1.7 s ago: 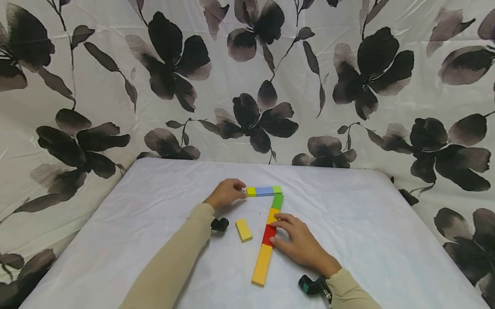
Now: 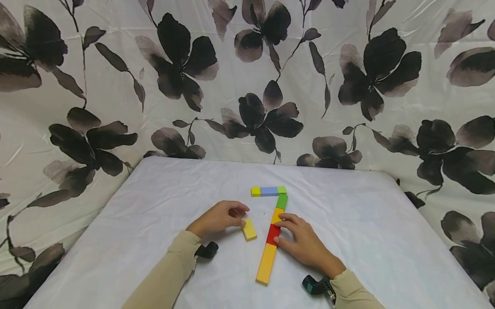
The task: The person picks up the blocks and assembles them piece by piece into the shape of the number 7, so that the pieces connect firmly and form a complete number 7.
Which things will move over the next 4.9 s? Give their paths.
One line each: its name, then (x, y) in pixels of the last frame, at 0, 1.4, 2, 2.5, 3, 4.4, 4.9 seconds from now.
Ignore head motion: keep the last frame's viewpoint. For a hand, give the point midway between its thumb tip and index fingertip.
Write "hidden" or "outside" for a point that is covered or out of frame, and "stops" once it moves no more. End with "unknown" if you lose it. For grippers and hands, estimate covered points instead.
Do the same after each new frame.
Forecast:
left hand: (241, 216) (243, 227) (241, 227) (242, 229) (242, 229) (243, 222) (242, 219)

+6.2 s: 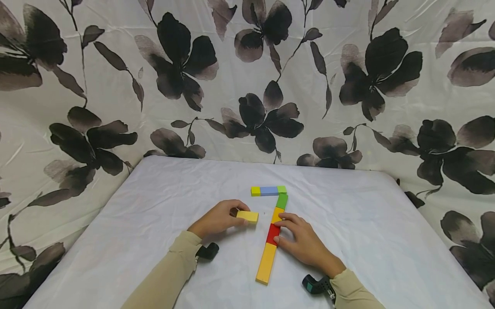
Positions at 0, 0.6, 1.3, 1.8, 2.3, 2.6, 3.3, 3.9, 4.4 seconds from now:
pale yellow rectangular block: (247, 217) (245, 211) (242, 199) (241, 194) stops
left hand: (242, 216) (240, 210) (237, 198) (235, 193) stops

